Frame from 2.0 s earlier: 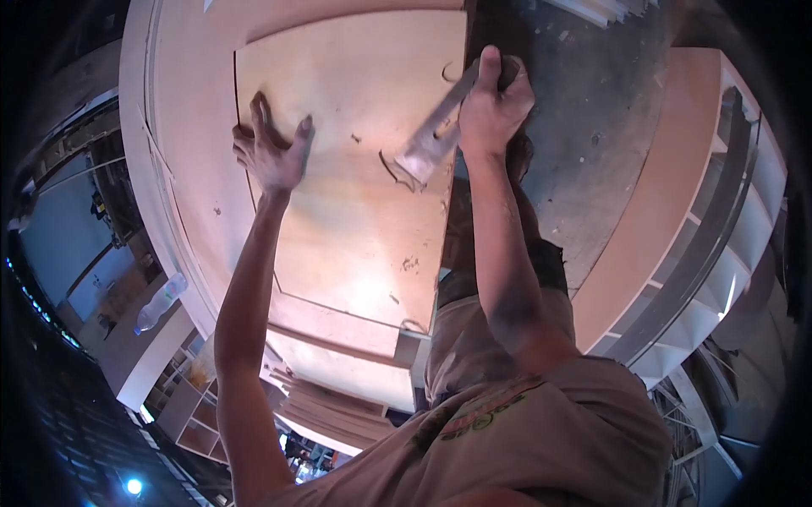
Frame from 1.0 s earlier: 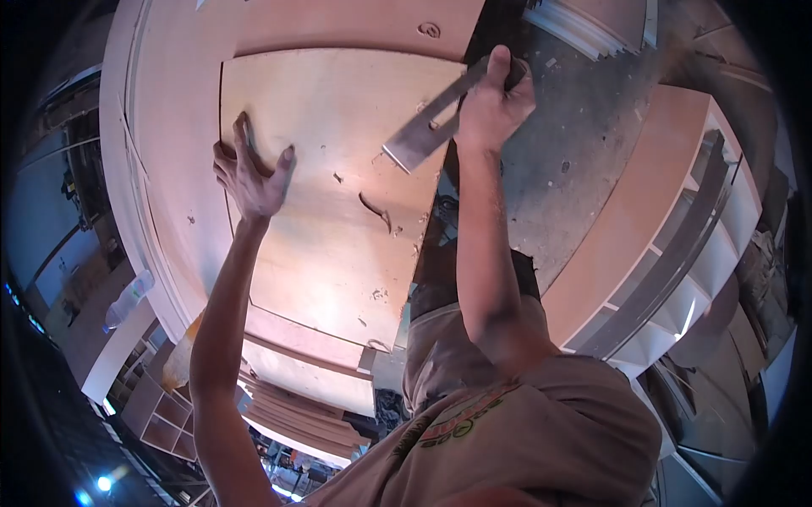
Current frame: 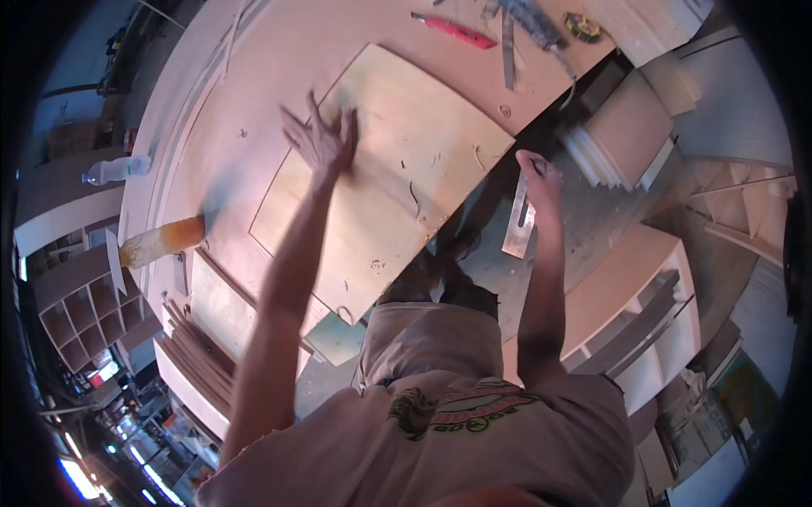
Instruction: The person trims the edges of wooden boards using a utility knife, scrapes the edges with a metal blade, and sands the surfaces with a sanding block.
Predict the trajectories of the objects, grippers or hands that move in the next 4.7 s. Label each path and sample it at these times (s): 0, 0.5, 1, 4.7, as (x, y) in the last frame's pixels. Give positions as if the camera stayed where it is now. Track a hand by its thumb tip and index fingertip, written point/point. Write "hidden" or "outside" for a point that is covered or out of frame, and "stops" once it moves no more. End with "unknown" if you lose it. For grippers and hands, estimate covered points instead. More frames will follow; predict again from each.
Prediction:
light plywood board: (374, 181) (368, 183) (368, 181) (393, 208)
slotted metal plane blade: (524, 210) (529, 186) (535, 272) (433, 252)
left hand: (355, 115)/(314, 94) (312, 275)/(312, 276) (261, 231)/(280, 246) (449, 170)/(432, 158)
right hand: (521, 152)/(520, 161) (508, 140)/(510, 147) (533, 228)/(528, 233) (424, 260)/(430, 243)

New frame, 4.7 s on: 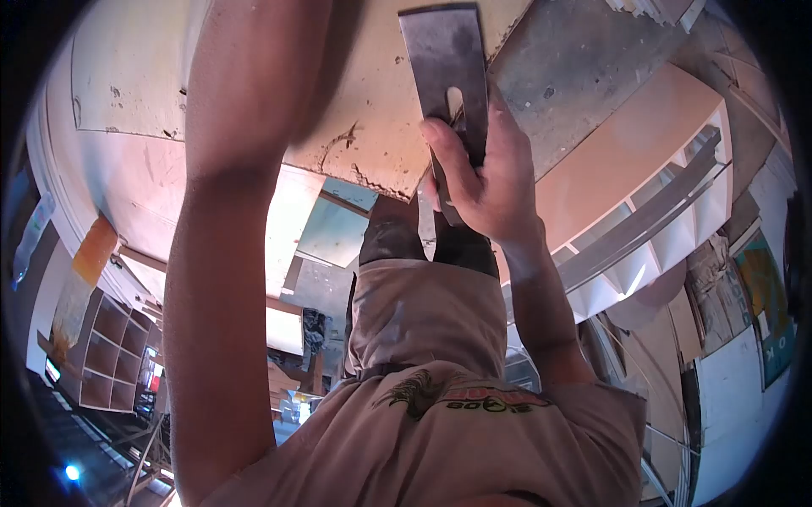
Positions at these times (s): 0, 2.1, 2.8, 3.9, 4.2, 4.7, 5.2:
light plywood board: (324, 32) outside outside outside outside outside outside
slotted metal plane blade: (453, 101) (494, 27) (570, 18) outside outside outside (673, 106)
right hand: (438, 126)/(441, 82) outside outside unknown

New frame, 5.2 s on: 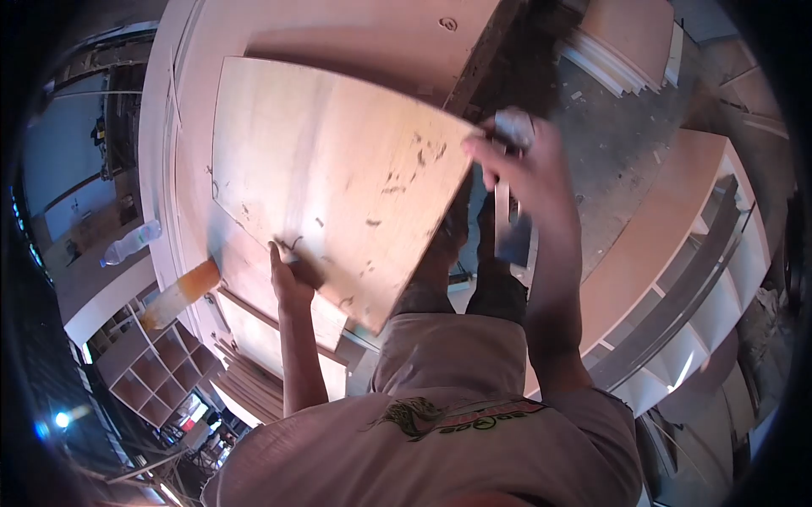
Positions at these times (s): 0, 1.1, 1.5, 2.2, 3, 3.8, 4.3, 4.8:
light plywood board: (332, 184) (339, 199) (336, 208) (332, 218) hidden (330, 226) (336, 228) (341, 212)
slotted metal plane blade: (513, 203) (517, 295) (545, 291) (411, 270) (394, 290) (513, 317) (447, 307) (406, 288)
left hand: (272, 247)/(292, 246) (381, 256)/(364, 219) (407, 305)/(402, 271) (352, 257)/(346, 220) unknown
right hand: (468, 143)/(479, 149) (519, 280)/(520, 274) (523, 317)/(551, 275) (405, 282)/(409, 272) (386, 300)/(394, 280) (523, 299)/(526, 296) (494, 266)/(474, 256) (458, 259)/(448, 246)

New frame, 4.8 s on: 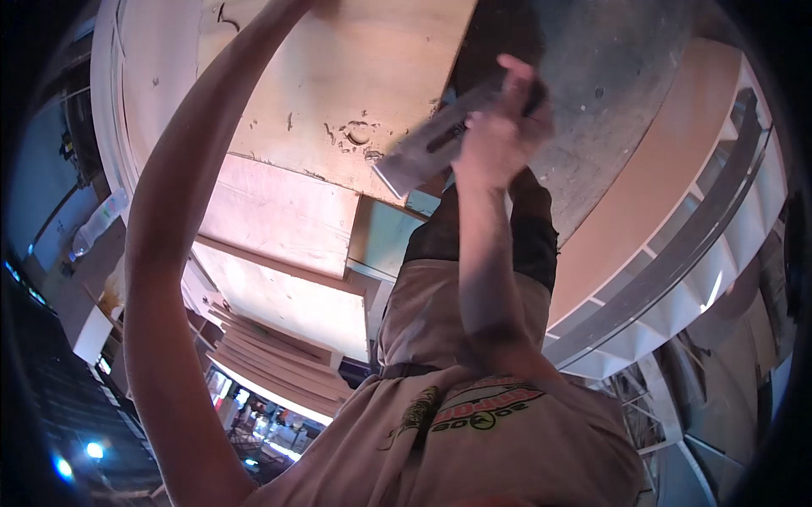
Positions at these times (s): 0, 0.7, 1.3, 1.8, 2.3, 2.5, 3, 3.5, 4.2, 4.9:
light plywood board: (326, 36) (332, 21) outside outside outside outside outside outside outside outside
slotted metal plane blade: (447, 136) (436, 66) outside outside outside outside hidden hidden hidden (714, 37)
right hand: (530, 71)/(504, 65) outside/(496, 1) outside unknown

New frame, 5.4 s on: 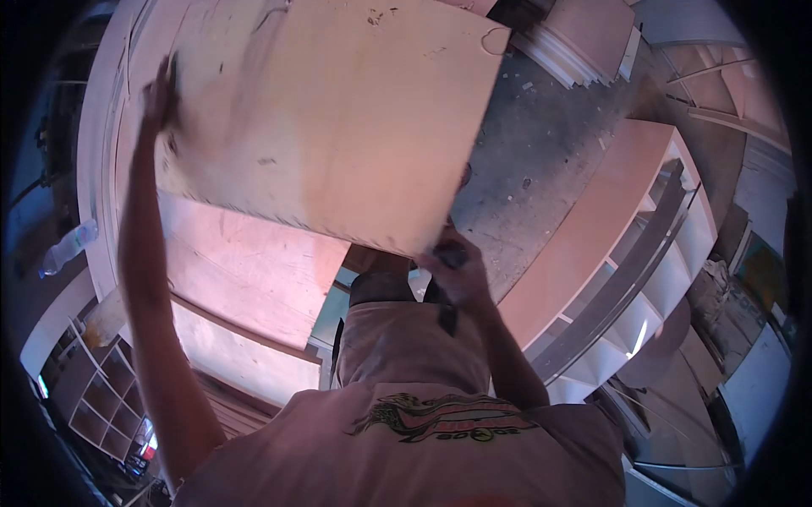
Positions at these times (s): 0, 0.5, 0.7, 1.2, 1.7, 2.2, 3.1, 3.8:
light plywood board: (330, 114) (334, 132) (338, 137) (345, 141) (348, 159) (339, 147) (329, 146) (344, 106)
slotted metal plane blade: (449, 285) (506, 227) (545, 188) (540, 152) (435, 167) (428, 188) (405, 204) (455, 208)
left hand: (167, 61)/(168, 89) (401, 252)/(384, 218) (382, 253)/(387, 240) (325, 143)/(300, 96) (344, 136)/(317, 77) (345, 136)/(317, 78) (348, 126)/(322, 68) (381, 24)/outside
right hand: (427, 255)/(434, 247) (509, 209)/(507, 212) (590, 221)/(585, 201) (524, 180)/(535, 129) (422, 188)/(424, 166) (418, 207)/(430, 176) (399, 228)/(410, 195) (509, 165)/(494, 171)

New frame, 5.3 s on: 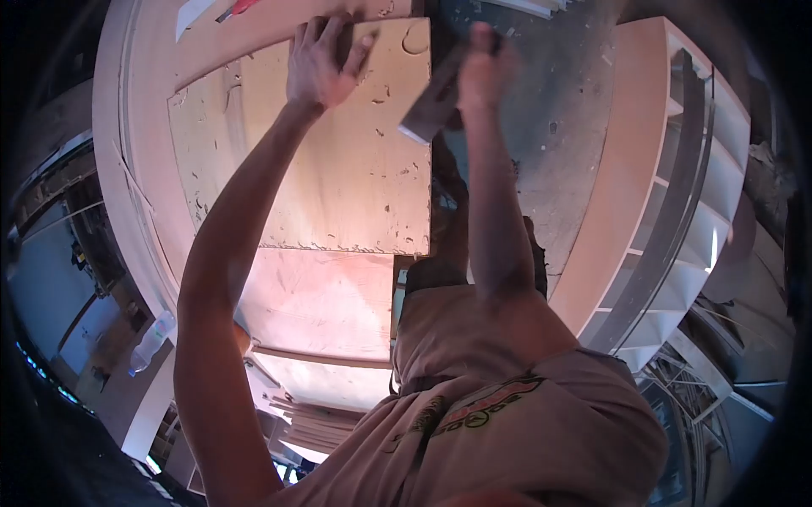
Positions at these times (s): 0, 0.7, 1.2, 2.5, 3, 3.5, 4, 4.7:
light plywood board: (311, 150) (285, 148) (275, 146) (294, 200) (388, 334) (408, 417) (374, 412) (360, 413)
slotted metal plane blade: (444, 91) (441, 73) (561, 23) (211, 41) stops
left hand: (372, 40)/(350, 16) (367, 47)/(346, 19) (312, 57)/(260, 83) (386, 240)/(376, 227) (524, 333)/(507, 324) (497, 412)/(487, 401) (434, 416)/(434, 397) (447, 425)/(443, 406)
right hand: (474, 23)/(472, 33) (471, 6)/(469, 19) (600, 31)/(588, 28) (287, 53)/(313, 56) (398, 168)/(411, 157) (398, 348)/(397, 322) (354, 371)/(361, 343) (331, 347)/(326, 327)

